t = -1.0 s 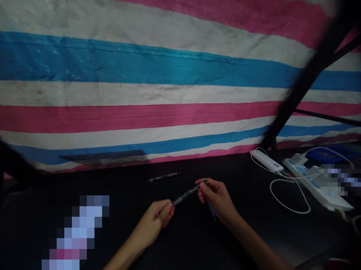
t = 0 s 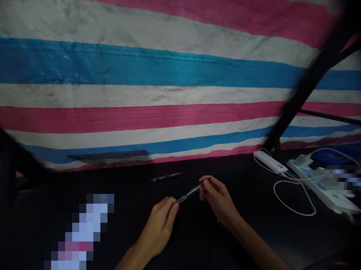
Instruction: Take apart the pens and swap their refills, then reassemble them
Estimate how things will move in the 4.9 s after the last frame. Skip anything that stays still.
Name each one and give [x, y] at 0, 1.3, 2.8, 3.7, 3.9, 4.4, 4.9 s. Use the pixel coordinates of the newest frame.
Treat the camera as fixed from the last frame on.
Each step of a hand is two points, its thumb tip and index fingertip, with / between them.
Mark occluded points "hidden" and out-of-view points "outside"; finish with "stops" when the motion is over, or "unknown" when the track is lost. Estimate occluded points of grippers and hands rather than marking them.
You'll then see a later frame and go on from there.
gray-grip clear pen: [191, 192] [198, 192] [226, 196] stops
gray-grip pen with dark barrel: [166, 177] [166, 177] [164, 180] [168, 181] [173, 177] [161, 203] [174, 190]
left hand: [178, 204]/[179, 216] [171, 199]/[173, 203] [162, 192]/[163, 183] [162, 189]/[161, 185] [165, 191]/[164, 185] [180, 203]/[177, 203] [168, 193]/[167, 189]
right hand: [204, 180]/[200, 181] [200, 162]/[204, 173] [217, 181]/[216, 181] [217, 175]/[215, 177] [193, 186]/[190, 186] [175, 201]/[171, 201] [187, 192]/[186, 186]

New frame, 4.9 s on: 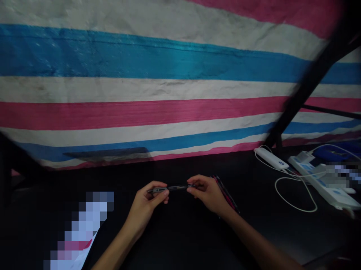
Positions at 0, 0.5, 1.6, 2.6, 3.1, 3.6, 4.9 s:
gray-grip pen with dark barrel: [175, 188] [176, 185] [178, 189] [175, 199] [175, 197] [179, 186] [179, 184]
left hand: [168, 191]/[167, 187] [163, 188]/[164, 185] [166, 192]/[168, 187] [170, 196]/[166, 203] [168, 197]/[165, 201] [162, 193]/[165, 187] [164, 188]/[163, 185]
right hand: [188, 190]/[187, 184] [192, 186]/[190, 182] [190, 190]/[187, 191] [186, 193]/[185, 205] [186, 196]/[181, 195] [195, 182]/[191, 187] [194, 184]/[192, 178]

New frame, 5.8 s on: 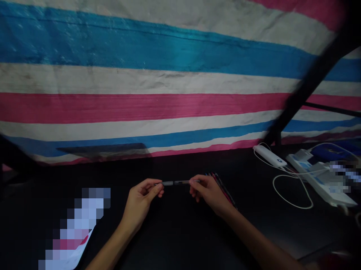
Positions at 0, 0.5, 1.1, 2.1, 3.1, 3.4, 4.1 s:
gray-grip pen with dark barrel: [178, 182] [180, 184] [179, 179] [180, 177] [184, 189] [180, 183] [181, 182]
left hand: [163, 185]/[162, 181] [165, 186]/[165, 183] [162, 185]/[162, 181] [159, 183]/[158, 177] [169, 192]/[168, 188] [164, 187]/[164, 183] [166, 189]/[164, 183]
right hand: [190, 181]/[189, 185] [189, 186]/[189, 184] [194, 181]/[195, 177] [199, 176]/[200, 172] [189, 184]/[191, 194] [191, 186]/[189, 180] [192, 183]/[191, 175]

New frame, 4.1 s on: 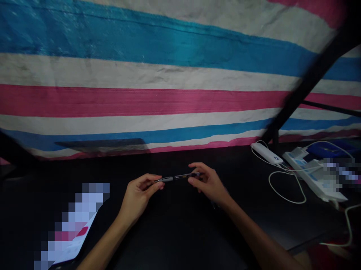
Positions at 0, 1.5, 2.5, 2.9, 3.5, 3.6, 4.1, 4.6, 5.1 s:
gray-grip pen with dark barrel: [179, 177] [176, 178] [177, 181] [177, 182] [172, 198] [172, 199] [181, 186] [192, 173] [192, 174]
left hand: [164, 184]/[162, 178] [162, 182]/[162, 178] [162, 184]/[162, 181] [166, 188]/[171, 186] [165, 191]/[159, 198] [165, 191]/[159, 199] [178, 199]/[178, 193] [172, 192]/[174, 187] [170, 190]/[171, 192]
right hand: [189, 178]/[189, 170] [186, 185]/[186, 173] [190, 177]/[193, 190] [186, 185]/[184, 178] [177, 196]/[189, 210] [178, 194]/[189, 209] [187, 176]/[188, 182] [202, 145]/[196, 159] [197, 145]/[198, 161]

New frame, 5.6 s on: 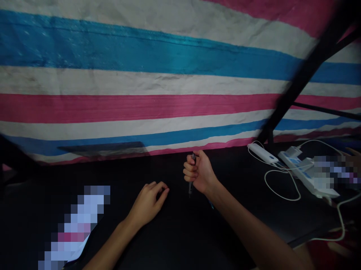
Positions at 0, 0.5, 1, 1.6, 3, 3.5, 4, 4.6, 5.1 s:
gray-grip pen with dark barrel: [192, 175] [194, 176] [193, 180] hidden [165, 182] [168, 181] [168, 180] [169, 181] [167, 177]
bunch of red and blue pens: [211, 202] [211, 202] [211, 202] [207, 192] [163, 173] [166, 172] stops
left hand: [169, 190]/[169, 192] [168, 190]/[169, 193] [169, 190]/[169, 193] [170, 192]/[170, 195] [156, 184]/[157, 179] [155, 183]/[163, 171] [156, 183]/[164, 173] [162, 183]/[163, 167] [160, 180]/[161, 167]
right hand: [193, 150]/[196, 163] [195, 151]/[198, 162] [188, 158]/[188, 165] [196, 183]/[198, 170] [171, 186]/[165, 165] [177, 183]/[173, 168] [179, 183]/[176, 171] [174, 185]/[170, 170] [173, 179]/[170, 164]

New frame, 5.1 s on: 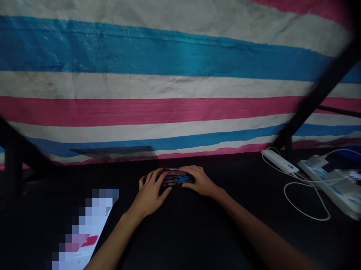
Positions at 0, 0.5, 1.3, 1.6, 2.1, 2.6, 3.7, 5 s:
gray-grip pen with dark barrel: [176, 184] [176, 184] [177, 184] [177, 184] [177, 184] [178, 183] [184, 193] [183, 186]
left hand: [169, 186]/[170, 173] [168, 186]/[168, 172] [151, 181]/[148, 188] [148, 184]/[143, 191] [148, 183]/[143, 191] [167, 193]/[172, 184] [188, 206]/[185, 204] [170, 189]/[171, 185]
right hand: [182, 186]/[179, 170] [186, 187]/[183, 170] [214, 168]/[220, 177] [227, 165]/[236, 172] [231, 165]/[240, 171] [205, 182]/[207, 184] [188, 203]/[182, 201] [196, 189]/[194, 184]

